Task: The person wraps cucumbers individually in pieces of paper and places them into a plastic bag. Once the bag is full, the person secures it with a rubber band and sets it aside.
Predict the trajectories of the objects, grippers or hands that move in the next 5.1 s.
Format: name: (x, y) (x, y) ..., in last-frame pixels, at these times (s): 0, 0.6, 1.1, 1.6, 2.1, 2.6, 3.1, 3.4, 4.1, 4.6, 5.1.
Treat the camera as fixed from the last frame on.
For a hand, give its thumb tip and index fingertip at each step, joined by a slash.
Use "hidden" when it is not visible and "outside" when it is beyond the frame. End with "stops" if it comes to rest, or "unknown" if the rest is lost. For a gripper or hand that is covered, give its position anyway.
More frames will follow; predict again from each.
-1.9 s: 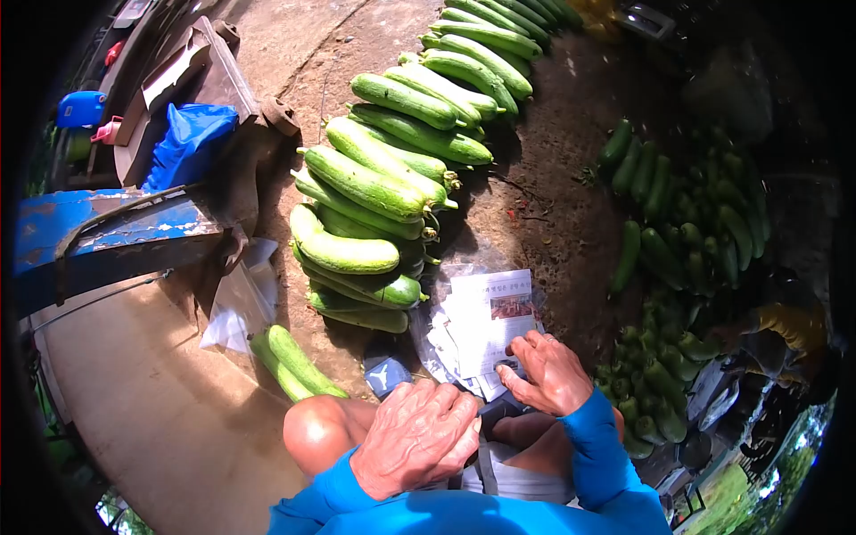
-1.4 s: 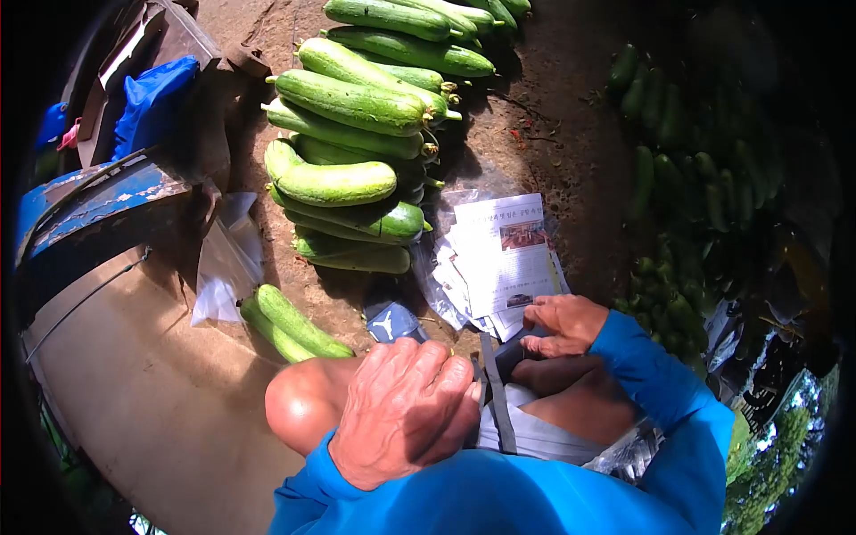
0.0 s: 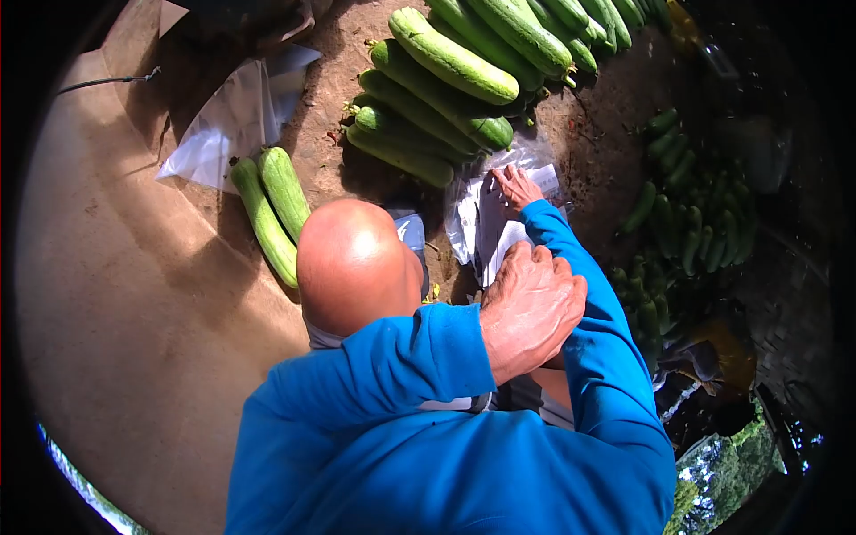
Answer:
stack of newspaper pieces: (511, 214) (512, 236) (510, 240) (524, 247) (537, 191) (550, 180) (543, 188) stops
clear plastic bag: (227, 131) (227, 131) (227, 131) (227, 131) (227, 131) (227, 131) (227, 131) (230, 125) (255, 109) (246, 116) (268, 127)
bundle of clear plastic bags: (227, 131) (227, 131) (227, 131) (227, 131) (227, 131) (227, 131) (227, 131) (230, 125) (255, 109) (255, 114) (268, 127)
left hand: (557, 314)/(554, 285) (560, 311)/(555, 289) (561, 317)/(555, 296) (564, 330)/(561, 310) (555, 326)/(550, 307) (543, 292)/(535, 269) (251, 106)/(243, 108) (261, 122)/(243, 120) (287, 144)/(272, 145) (178, 96)/(193, 100) (276, 199)/(257, 181)
right hand: (504, 200)/(490, 166) (501, 209)/(490, 182) (493, 211)/(484, 188) (519, 207)/(517, 195) (567, 153)/(582, 144) (527, 188)/(550, 187) (561, 208)/(562, 201) (565, 246)/(564, 243) (467, 347)/(471, 332) (493, 313)/(490, 299) (458, 313)/(455, 303)

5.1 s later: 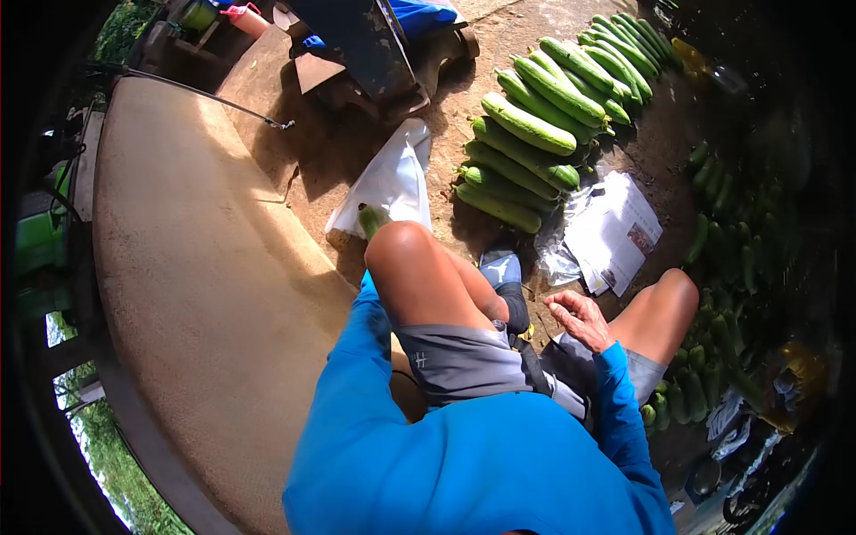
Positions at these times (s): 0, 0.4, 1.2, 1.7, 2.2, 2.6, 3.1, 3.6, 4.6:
clear plastic bag: (391, 185) (392, 182) (390, 186) (279, 210) (355, 245) (328, 219) (324, 187) (308, 232) (583, 240)
bundle of clear plastic bags: (391, 185) (393, 182) (390, 187) (279, 224) (353, 249) (326, 230) (331, 221) (323, 262) (385, 375)
left hand: (400, 234)/(384, 221) (415, 208)/(401, 189) (392, 222)/(389, 228) (164, 137)/(173, 125) (363, 286)/(348, 278) (252, 217)/(264, 230) (247, 203)/(252, 215) (193, 198)/(203, 210) (496, 203)/(509, 214)
right hand: (552, 305)/(550, 302) (570, 309)/(568, 307) (567, 316)/(566, 312) (550, 262)/(542, 261) (567, 286)/(562, 285) (560, 280)/(554, 277) (551, 279)/(546, 275) (555, 280)/(549, 277) (629, 259)/(617, 250)

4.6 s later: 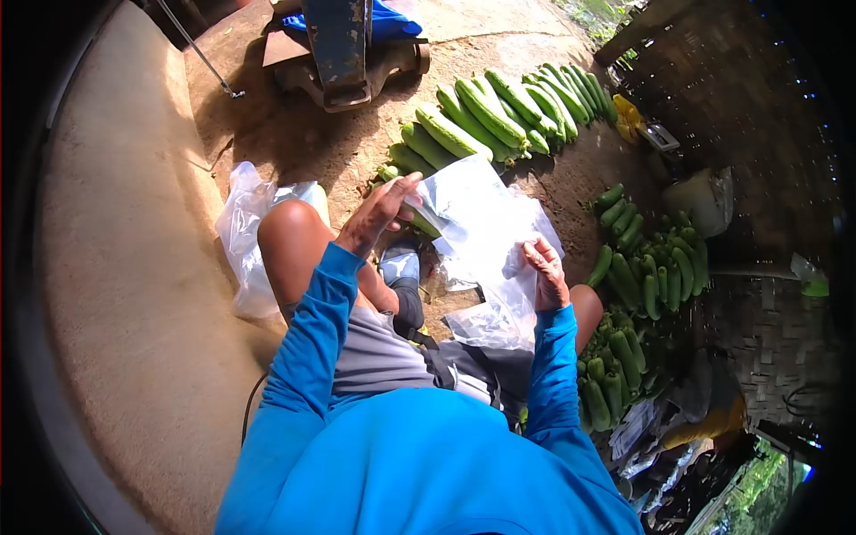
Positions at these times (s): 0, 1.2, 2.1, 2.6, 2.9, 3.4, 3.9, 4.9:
clear plastic bag: (484, 230) (513, 189) (509, 221) (485, 228) (497, 234) (473, 271) (484, 254) (502, 271)
left hand: (410, 171)/(420, 191) (501, 112)/(508, 97) (513, 177)/(501, 170) (490, 193)/(480, 186) (503, 205)/(491, 202) (534, 213)/(520, 205) (510, 197)/(501, 191) (503, 243)/(493, 232)
right hand: (527, 245)/(517, 238) (608, 170)/(616, 161) (581, 197)/(578, 224) (541, 229)/(548, 243) (537, 208)/(522, 216) (538, 195)/(523, 189) (552, 203)/(544, 232) (540, 276)/(546, 277)

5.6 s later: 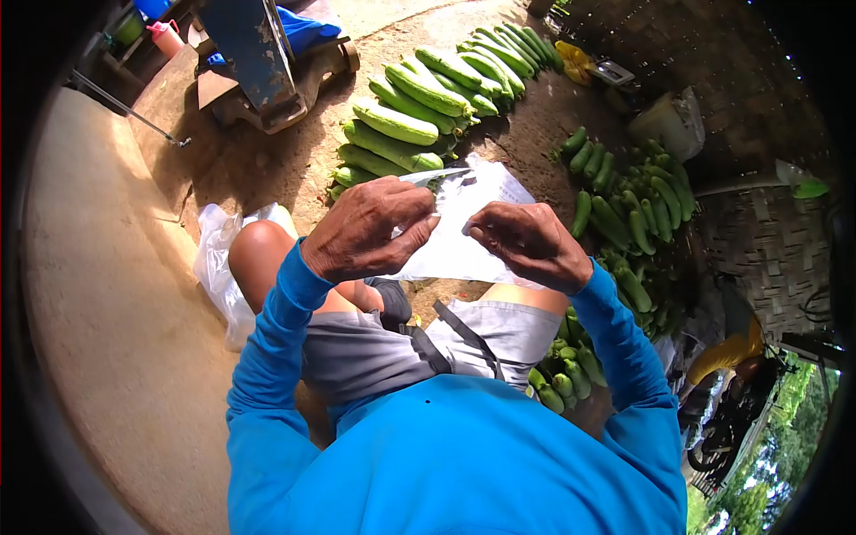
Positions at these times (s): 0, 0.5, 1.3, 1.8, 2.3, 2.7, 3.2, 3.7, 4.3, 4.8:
clear plastic bag: (455, 234) (451, 238) (448, 236) (452, 224) (453, 262) (458, 245) (446, 240) (434, 260) (434, 234) (470, 208)
left hand: (431, 220)/(418, 215) (430, 292)/(422, 270) (432, 273)/(437, 259) (437, 239)/(422, 216) (450, 235)/(444, 251) (415, 267)/(395, 263) (414, 246)/(406, 247) (398, 207)/(405, 212) (348, 211)/(352, 222) (375, 231)/(363, 210)
right hand: (478, 233)/(477, 225) (503, 298)/(520, 276) (496, 285)/(501, 268) (471, 261)/(497, 257) (466, 240)/(460, 256) (526, 203)/(514, 206) (503, 207)/(481, 209) (452, 265)/(459, 281) (495, 227)/(497, 247) (556, 178)/(555, 179)

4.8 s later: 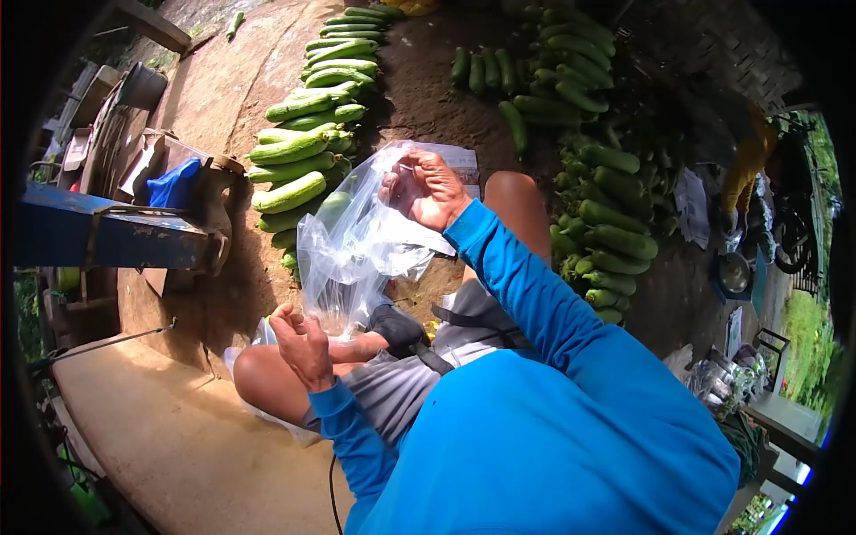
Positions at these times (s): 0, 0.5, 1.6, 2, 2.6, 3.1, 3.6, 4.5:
clear plastic bag: (354, 241) (408, 312) (424, 227) (435, 229) (399, 269) (467, 189) (393, 105) (408, 160)
left hand: (307, 312)/(290, 303) (370, 258)/(350, 249) (357, 289)/(352, 287) (325, 288)/(322, 287) (258, 258)/(264, 255) (393, 236)/(381, 245) (259, 83)/(264, 73) (339, 119)/(330, 103)
right hand: (405, 148)/(404, 151) (340, 252)/(369, 249) (498, 129)/(498, 127) (517, 147)/(509, 147) (498, 296)/(501, 294) (518, 128)/(526, 137) (491, 40)/(501, 36) (475, 83)/(481, 88)

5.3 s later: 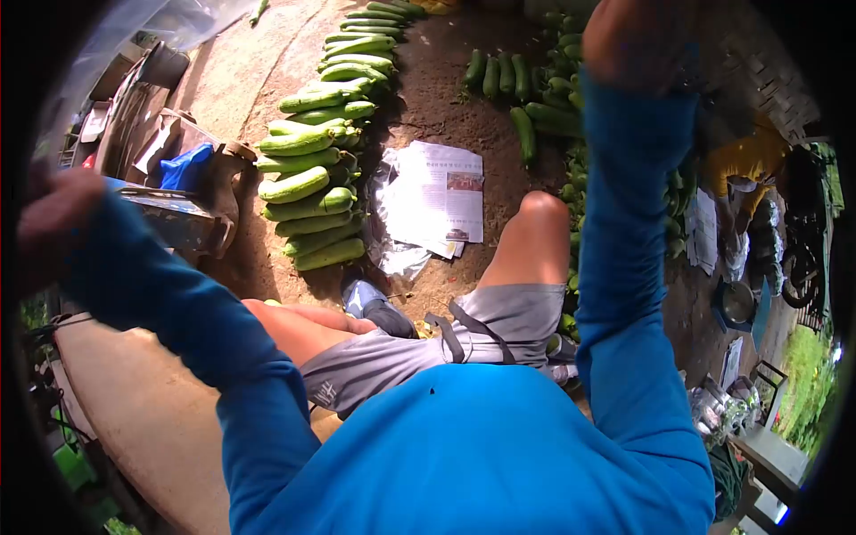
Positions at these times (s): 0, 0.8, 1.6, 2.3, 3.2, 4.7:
clear plastic bag: (127, 33) (382, 184) (406, 216) (453, 301) (368, 306) (366, 165)
left hand: (166, 101)/(145, 91) (337, 182)/(334, 180) (317, 262)/(330, 247) (359, 297)/(378, 295) (278, 269)/(289, 265) (256, 207)/(291, 191)
right hand: outside (460, 166)/(464, 159) (523, 216)/(505, 205) (551, 280)/(533, 291) (476, 318)/(480, 330) (499, 59)/(488, 66)

